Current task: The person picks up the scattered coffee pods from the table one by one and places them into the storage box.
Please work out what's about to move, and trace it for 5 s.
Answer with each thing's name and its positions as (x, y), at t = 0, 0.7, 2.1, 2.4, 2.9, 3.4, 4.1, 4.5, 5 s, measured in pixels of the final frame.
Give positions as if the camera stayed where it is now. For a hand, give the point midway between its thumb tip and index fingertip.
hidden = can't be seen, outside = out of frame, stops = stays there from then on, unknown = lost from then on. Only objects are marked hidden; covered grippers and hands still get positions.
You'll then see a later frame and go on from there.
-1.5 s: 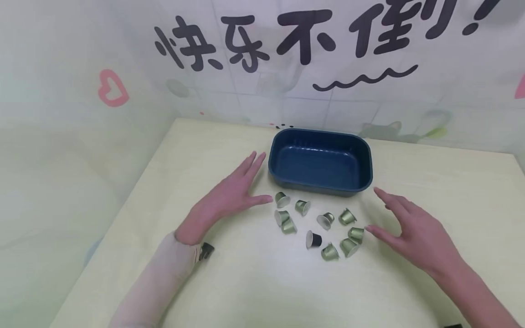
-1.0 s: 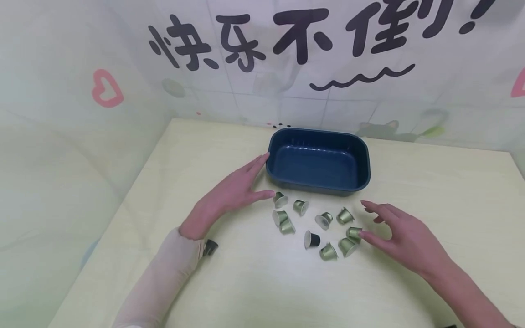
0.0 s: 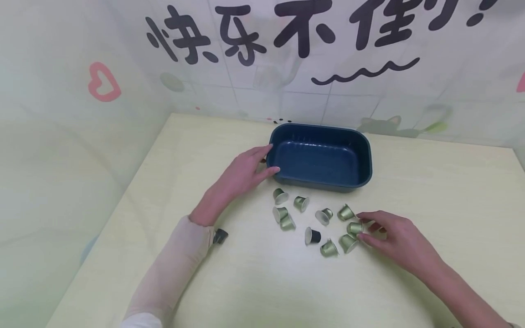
green coffee pod: (354, 229) (354, 228) (358, 213) (358, 208) (356, 197) (356, 189) (351, 181) (349, 177) (348, 172)
right hand: (351, 229) (349, 230) (352, 216) (350, 211) (348, 199) (348, 192) (343, 184) (340, 179) (338, 173)

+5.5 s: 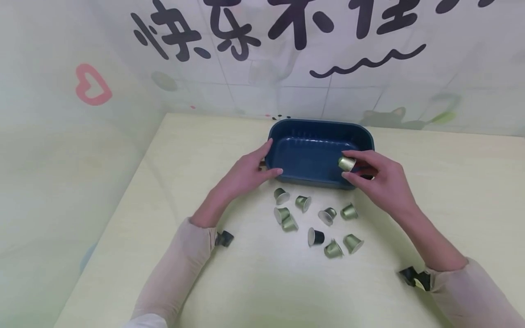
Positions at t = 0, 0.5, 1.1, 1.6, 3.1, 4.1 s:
green coffee pod: (347, 164) (345, 159) (342, 154) (334, 152) (321, 152) (318, 154)
right hand: (336, 165) (334, 160) (330, 157) (322, 154) (311, 154) (309, 156)

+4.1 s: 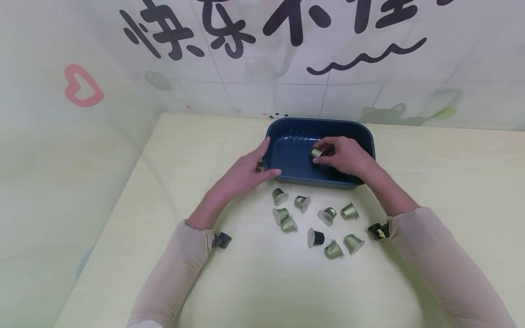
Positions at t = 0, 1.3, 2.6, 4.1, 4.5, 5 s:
right hand: (307, 155) (305, 158) (312, 155) (330, 168) (330, 174) (337, 180)

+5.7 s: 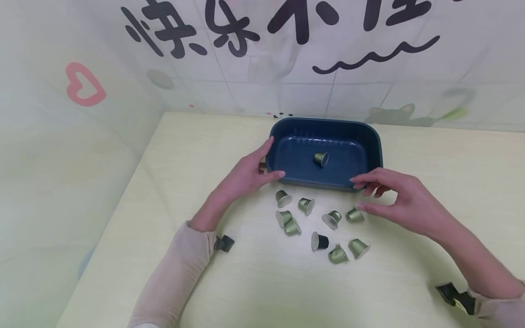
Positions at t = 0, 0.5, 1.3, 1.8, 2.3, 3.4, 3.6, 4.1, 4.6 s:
right hand: (348, 196) (348, 200) (350, 208) (348, 209) (348, 212) (349, 215) (349, 214) (350, 213) (352, 210)

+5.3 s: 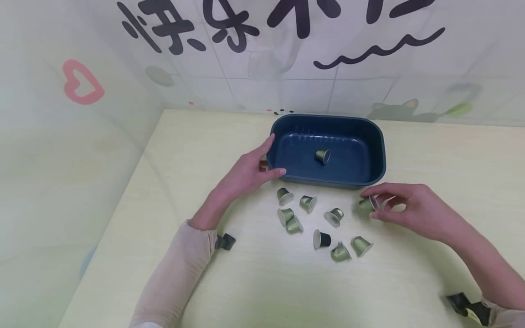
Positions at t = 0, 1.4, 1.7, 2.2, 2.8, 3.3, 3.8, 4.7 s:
green coffee pod: (367, 205) (366, 182) (364, 182) (362, 174) (362, 166) (358, 163) (354, 161) (341, 158)
right hand: (359, 207) (358, 184) (356, 183) (351, 177) (349, 170) (344, 167) (341, 164) (328, 163)

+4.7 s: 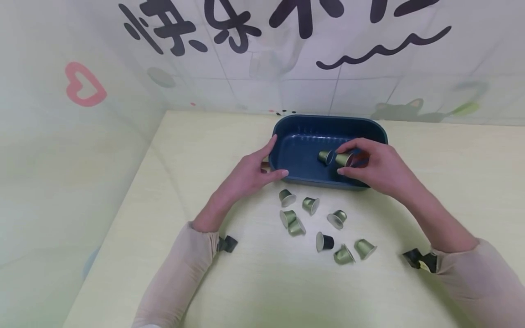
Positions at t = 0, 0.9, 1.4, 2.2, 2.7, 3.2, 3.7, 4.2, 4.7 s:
green coffee pod: (344, 159) (337, 161) (335, 160) (330, 160) stops
right hand: (330, 164) (324, 165) stops

